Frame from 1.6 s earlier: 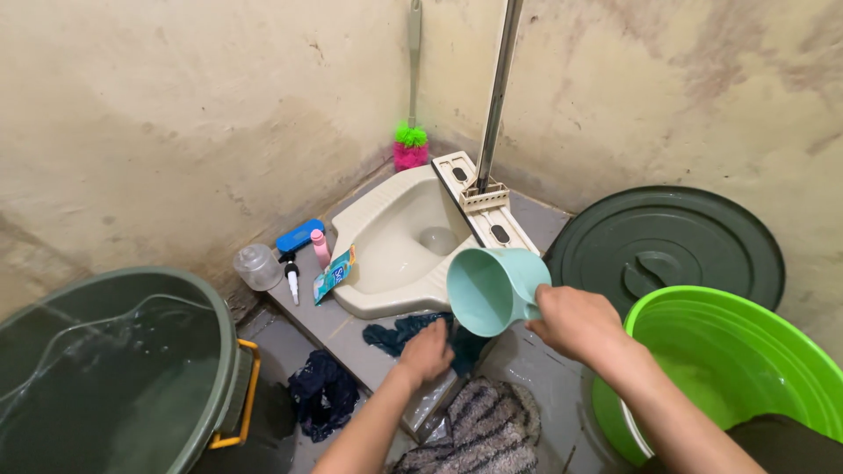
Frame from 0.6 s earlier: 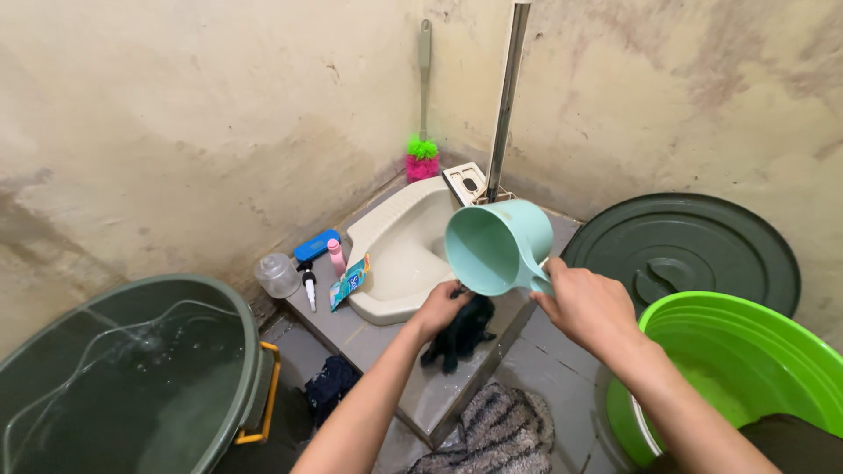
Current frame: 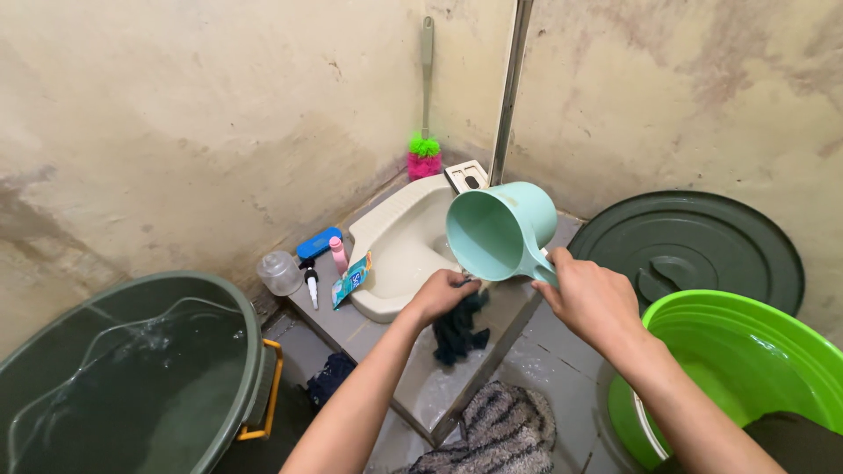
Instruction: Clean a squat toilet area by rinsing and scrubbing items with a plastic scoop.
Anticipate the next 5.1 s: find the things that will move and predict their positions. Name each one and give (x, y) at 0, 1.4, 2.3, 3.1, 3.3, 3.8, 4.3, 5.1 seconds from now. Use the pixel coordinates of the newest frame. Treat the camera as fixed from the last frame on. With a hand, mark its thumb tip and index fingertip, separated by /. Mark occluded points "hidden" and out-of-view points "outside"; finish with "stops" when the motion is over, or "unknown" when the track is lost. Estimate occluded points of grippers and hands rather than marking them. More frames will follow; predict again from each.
mint plastic water scoop: (499, 232) (485, 260) (472, 241) (572, 250) (681, 278) (735, 388) (660, 348) (504, 266)
small dark teal cloth: (458, 327) (450, 344) (473, 324) (461, 344) (463, 349) (418, 356) (385, 366) (328, 381)
grey striped fuzzy mat: (502, 432) (502, 432) (502, 432) (502, 432) (502, 432) (502, 432) (502, 432) (479, 441)
left hand: (475, 282)/(470, 292) (444, 357)/(437, 342) (461, 293)/(467, 288) (456, 369)/(449, 344) (442, 354)/(440, 336) (412, 321)/(410, 325) (363, 352)/(343, 345) (479, 377)/(476, 369)
right hand: (536, 285)/(558, 265) (526, 306)/(542, 284) (524, 303)/(538, 280) (619, 299)/(635, 281) (735, 321)/(752, 308) (794, 422)/(808, 423) unknown

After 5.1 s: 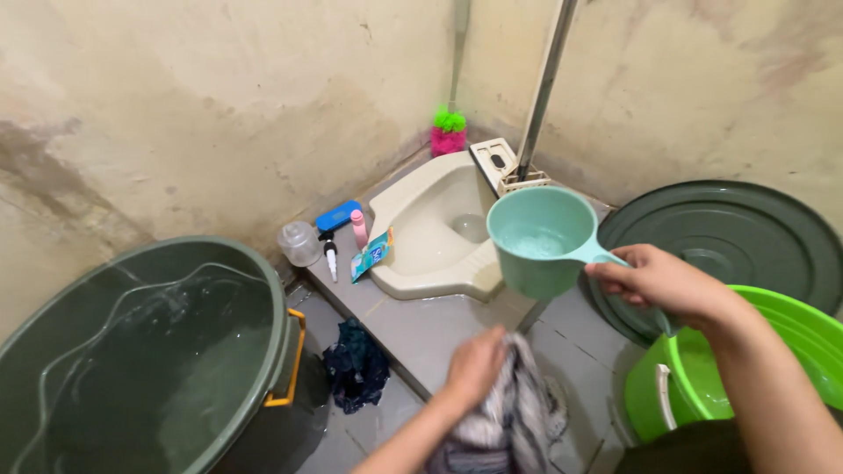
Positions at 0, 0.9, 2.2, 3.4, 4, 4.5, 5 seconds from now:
mint plastic water scoop: (543, 240) (604, 214) (522, 272) (491, 271) (544, 226) (511, 252) (474, 263)
grey striped fuzzy mat: (507, 411) (500, 292) (454, 353) (460, 364) (471, 338) (480, 337) (475, 355)
left hand: (504, 350)/(502, 342) (486, 268)/(487, 246) (475, 363)/(469, 325) (450, 337)/(452, 323) (456, 260)/(451, 262) (450, 313)/(420, 297) (439, 311)/(429, 296)
right hand: (590, 272)/(601, 291) (644, 252)/(646, 273) (559, 312)/(577, 292) (537, 312)/(552, 288) (575, 275)/(591, 279) (552, 298)/(568, 276) (520, 313)/(533, 290)

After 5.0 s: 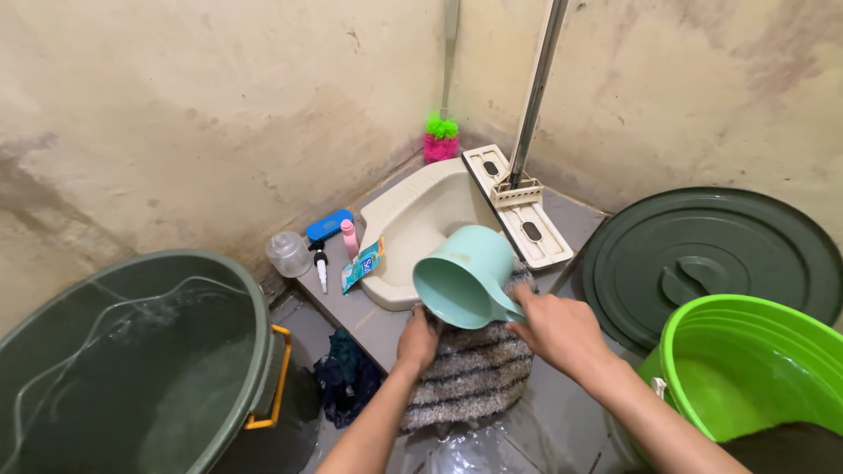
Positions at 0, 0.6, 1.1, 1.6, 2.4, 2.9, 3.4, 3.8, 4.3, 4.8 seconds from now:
mint plastic water scoop: (464, 278) (461, 258) (618, 321) (736, 369) (585, 262) (510, 287) (506, 295) (510, 295) (518, 297) (536, 273)
grey striped fuzzy mat: (468, 369) (464, 362) (479, 337) (479, 334) (452, 331) (438, 332) stops
left hand: (432, 323)/(421, 307) (427, 327)/(423, 314) (428, 305)/(423, 274) (427, 323)/(419, 308) (434, 296)/(421, 266) (466, 379)/(475, 354) (476, 391)/(475, 351) (491, 360)/(459, 334) (460, 344)/(459, 337) (475, 345)/(454, 339)

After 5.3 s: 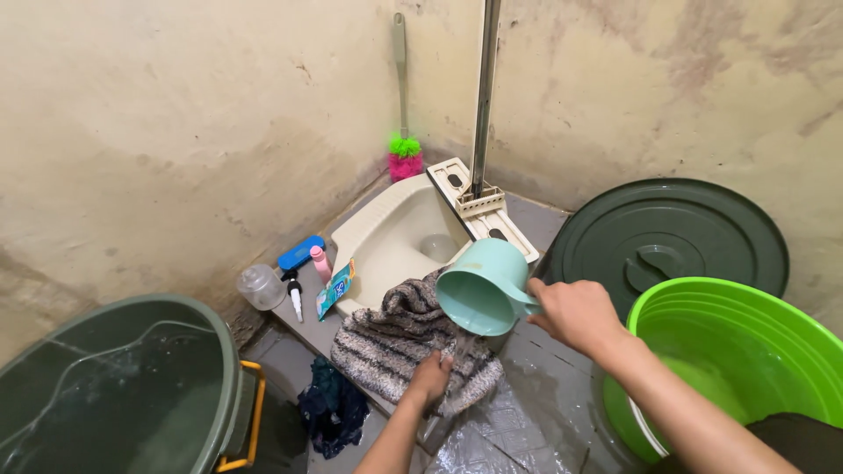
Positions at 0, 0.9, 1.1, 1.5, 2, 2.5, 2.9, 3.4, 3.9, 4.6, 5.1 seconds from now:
mint plastic water scoop: (483, 287) (467, 266) (478, 238) (705, 260) (707, 381) (736, 275) (595, 249) (526, 275) (546, 262) (517, 267) (494, 239)
grey striped fuzzy mat: (415, 345) (413, 345) (415, 340) (420, 335) (421, 332) (419, 344) (417, 347) (413, 344) (415, 344) (411, 349) (453, 347)
left hand: (450, 355)/(438, 351) (456, 364)/(431, 342) (458, 377)/(431, 343) (429, 341)/(417, 333) (415, 364)/(435, 334) (455, 369)/(426, 342) (460, 372)/(471, 335) (457, 374)/(466, 335) (456, 375)/(468, 336) (448, 326)/(445, 317) (430, 280)/(435, 282)
right hand: (530, 321)/(541, 294) (517, 310)/(524, 287) (532, 291)/(542, 269) (732, 293)/(756, 302) (741, 345)/(756, 355) (773, 298)/(790, 321) (631, 282)/(652, 294) (554, 307)/(578, 303) (568, 293)/(590, 287) (544, 299)/(569, 289) (528, 281)/(553, 270)

